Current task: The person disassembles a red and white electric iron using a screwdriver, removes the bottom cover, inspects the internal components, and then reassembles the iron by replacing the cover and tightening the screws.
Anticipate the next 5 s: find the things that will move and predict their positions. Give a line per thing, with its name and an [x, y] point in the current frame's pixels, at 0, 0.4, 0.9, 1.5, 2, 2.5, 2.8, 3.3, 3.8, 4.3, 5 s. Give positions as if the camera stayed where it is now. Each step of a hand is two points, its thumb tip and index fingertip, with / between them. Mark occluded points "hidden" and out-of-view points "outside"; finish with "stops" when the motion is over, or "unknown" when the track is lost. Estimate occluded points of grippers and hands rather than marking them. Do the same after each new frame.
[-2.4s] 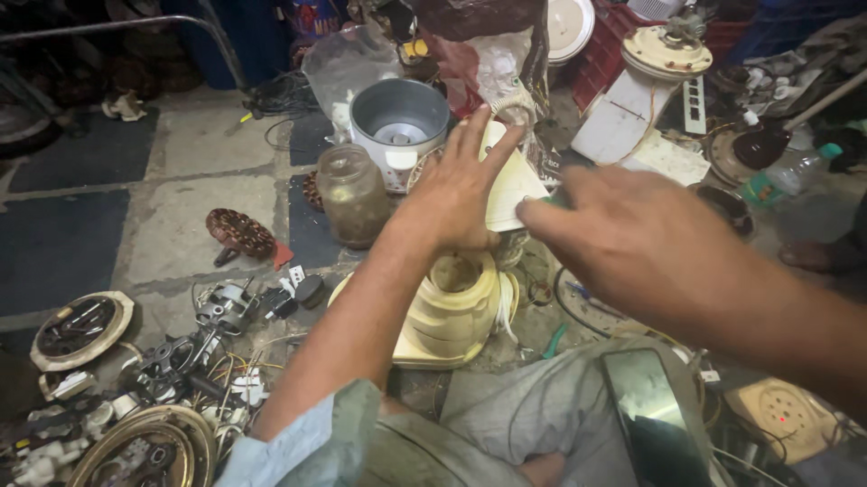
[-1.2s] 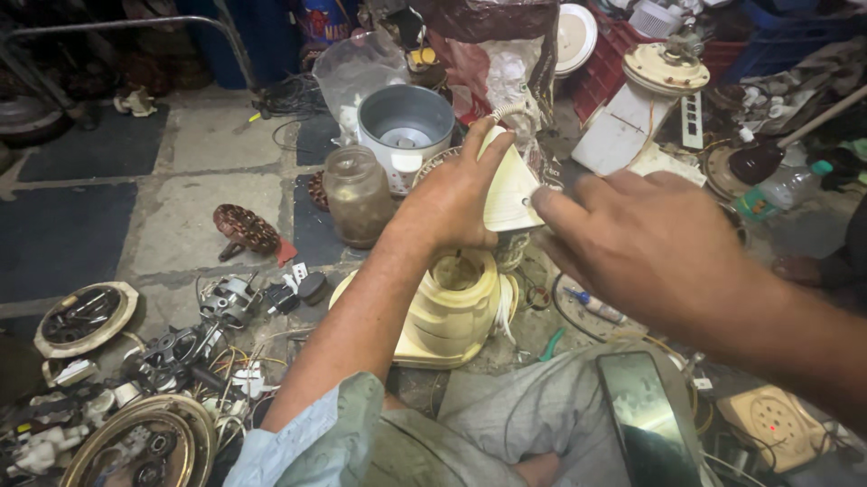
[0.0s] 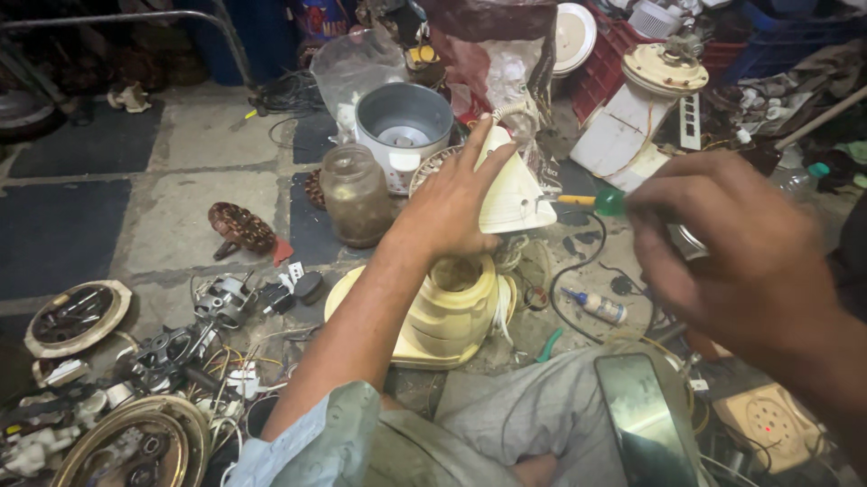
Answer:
red and white electric iron: [507, 187] [495, 177] [498, 185] [491, 182] [472, 170] [456, 171] [453, 188] [395, 196] [301, 222] [250, 202] [208, 189]
white triangular iron cover: [513, 193] [497, 181] [498, 188] [491, 186] [475, 173] [458, 172] [455, 192] [345, 204] [253, 226] [215, 198] [158, 171]
green-handled screwdriver: [604, 202] [644, 200] [629, 208] [508, 218] [466, 212] [495, 203] [516, 195] [547, 234] [609, 194] hidden hidden
left hand: [490, 247]/[511, 142] [547, 220]/[527, 162] [438, 261]/[439, 237] [479, 246]/[444, 198] [461, 242]/[443, 188] [477, 244]/[438, 184] [439, 251]/[433, 226] [434, 231]/[449, 229] [364, 217]/[375, 210] [375, 212]/[374, 201] [417, 215]/[413, 195]
right hand: [636, 221]/[641, 200] [686, 214]/[698, 189] [678, 227]/[711, 195] [520, 251]/[509, 222] [452, 257]/[428, 228] [466, 254]/[459, 223] [516, 217]/[507, 176] [574, 244]/[583, 202] [655, 196]/[659, 177] [304, 199]/[295, 163] [287, 183]/[276, 146]

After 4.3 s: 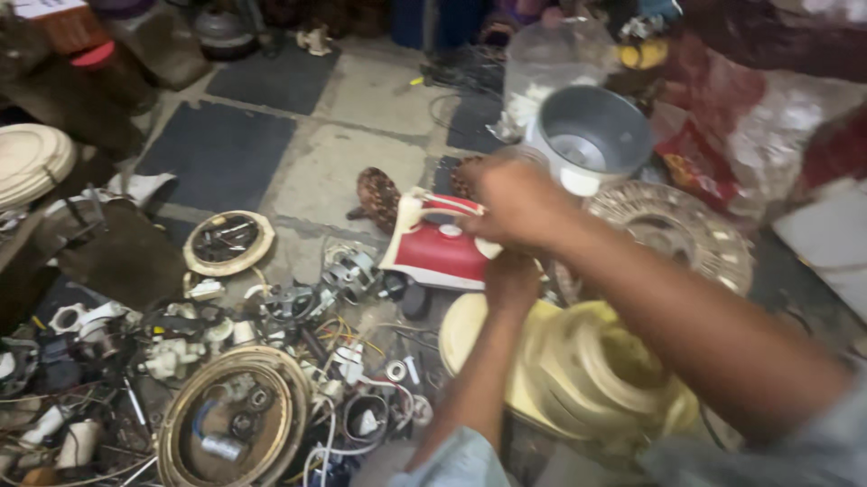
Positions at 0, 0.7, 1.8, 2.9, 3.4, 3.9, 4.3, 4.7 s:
red and white electric iron: [440, 243] [408, 225] outside [863, 319] [739, 264] [718, 339] outside outside
white triangular iron cover: [404, 227] [362, 189] [844, 363] [804, 270] [743, 328] [695, 374] outside outside
left hand: [533, 252]/[533, 237] [609, 296]/[608, 264] [522, 342]/[529, 327] [721, 240]/[665, 210] [659, 223]/[612, 178] [676, 250]/[638, 209] [834, 282]/[808, 245] [771, 222]/[778, 231]
right hand: [473, 226]/[474, 180] [467, 210]/[468, 163] [817, 289]/[808, 236] outside outside outside outside outside

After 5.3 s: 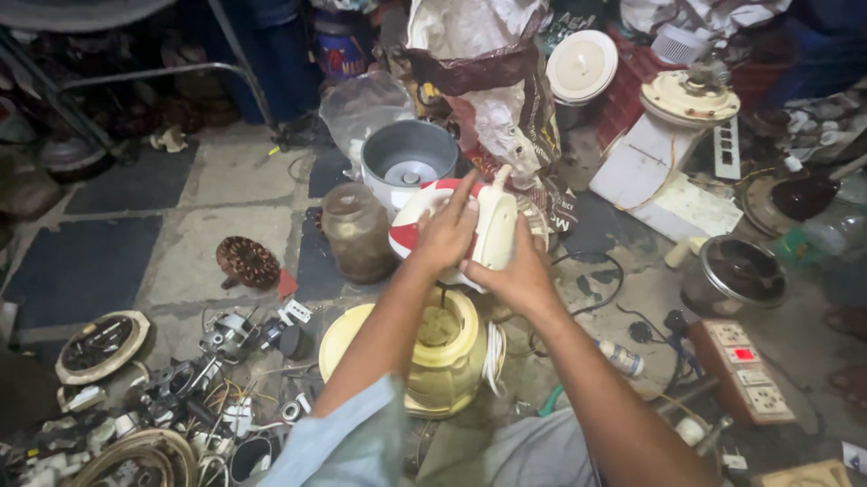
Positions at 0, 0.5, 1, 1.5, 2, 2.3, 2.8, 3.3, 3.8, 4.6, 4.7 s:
red and white electric iron: [458, 230] [469, 239] [472, 239] [455, 243] [441, 239] [445, 239] [446, 238] [448, 239] [446, 242] [430, 269] [423, 269]
white triangular iron cover: [496, 233] [515, 241] [544, 229] [526, 234] [510, 225] [511, 226] [511, 226] [512, 228] [515, 233] [519, 273] [515, 274]
left hand: [472, 205]/[469, 173] [463, 216]/[466, 178] [466, 215]/[471, 177] [439, 216]/[439, 169] [427, 216]/[421, 171] [428, 214]/[424, 170] [427, 214]/[425, 169] [430, 213]/[425, 170] [439, 216]/[421, 178] [394, 282]/[383, 257] [407, 310]/[384, 289]
right hand: [464, 267]/[507, 210] [482, 267]/[538, 215] [550, 243]/[542, 210] [533, 219]/[499, 220] [520, 214]/[483, 206] [520, 215]/[488, 204] [523, 217]/[490, 203] [522, 219]/[490, 210] [532, 220]/[490, 224] [555, 268]/[503, 265] [549, 270]/[502, 262]

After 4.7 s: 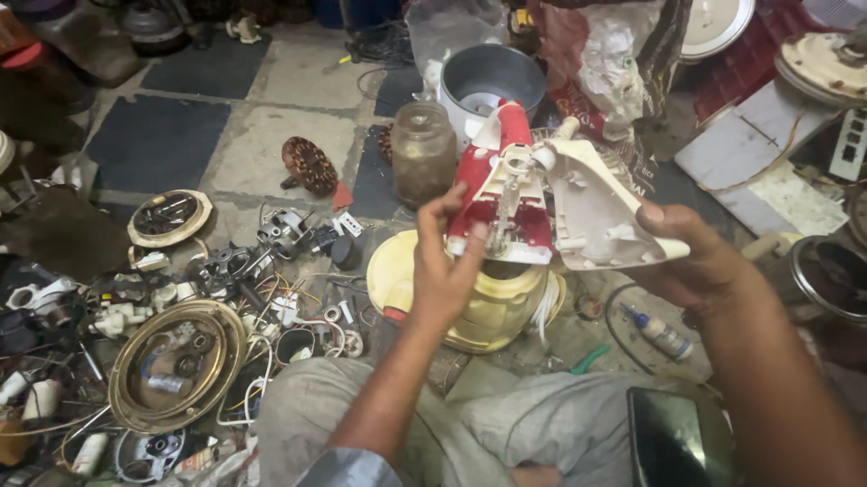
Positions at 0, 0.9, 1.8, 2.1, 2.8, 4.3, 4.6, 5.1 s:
red and white electric iron: [504, 189] [504, 191] [528, 188] [537, 178] stops
white triangular iron cover: [601, 214] [601, 216] [620, 184] [623, 182] [622, 184] [632, 187] stops
left hand: [478, 228]/[458, 203] [483, 221]/[478, 218] [490, 188]/[484, 182] [497, 183]/[487, 176] [491, 185]/[482, 175] [532, 232]/[493, 172] [526, 232]/[494, 175] [514, 223]/[497, 175]
right hand: [649, 212]/[585, 202] [649, 211]/[584, 202] [681, 153]/[597, 157] [683, 145]/[595, 153] [676, 155]/[594, 156] [681, 171]/[601, 164] stops

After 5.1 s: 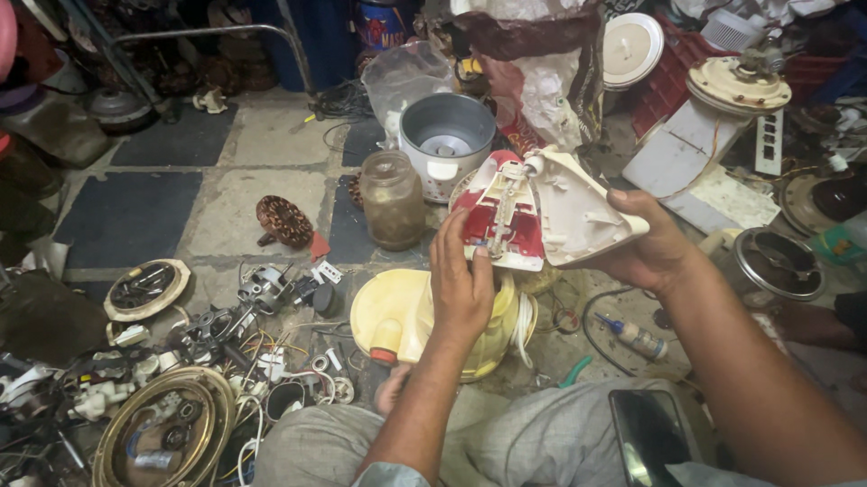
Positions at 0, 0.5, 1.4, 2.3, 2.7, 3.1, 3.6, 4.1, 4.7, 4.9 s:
left hand: [484, 251]/[463, 211] [505, 260]/[481, 247] [512, 267]/[454, 197] [506, 267]/[497, 198] [495, 262]/[496, 201] [503, 265]/[495, 199] stops
right hand: [619, 194]/[558, 190] [618, 195]/[560, 192] [620, 199]/[557, 191] [631, 218]/[570, 199] [631, 218]/[572, 202] [628, 217]/[570, 203] [623, 219]/[564, 203] [618, 222]/[559, 199] [620, 221]/[558, 196] [611, 213]/[558, 198]

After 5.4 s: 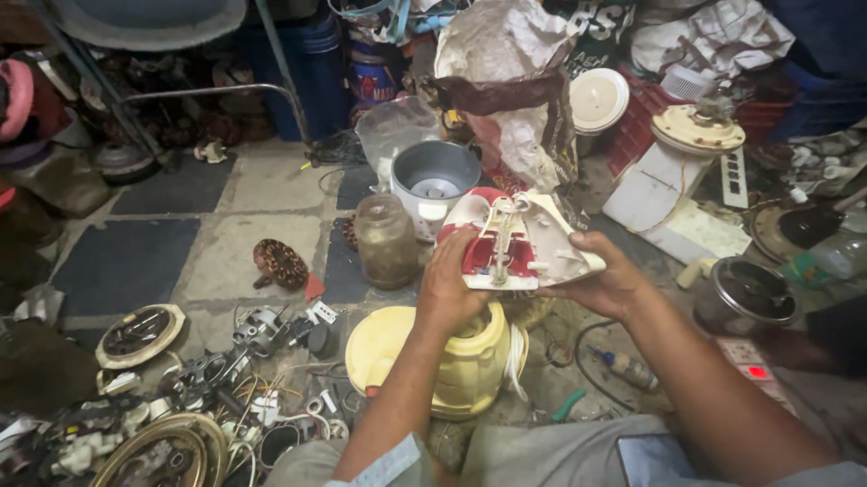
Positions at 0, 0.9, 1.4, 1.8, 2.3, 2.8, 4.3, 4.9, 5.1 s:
left hand: [494, 281]/[474, 230] [492, 284]/[470, 229] [493, 281]/[469, 232] [486, 284]/[464, 229] [475, 281]/[457, 228] [479, 277]/[458, 227] stops
right hand: [578, 235]/[535, 232] [574, 238]/[534, 238] [574, 238]/[533, 233] [569, 240]/[531, 237] [555, 239]/[523, 235] stops

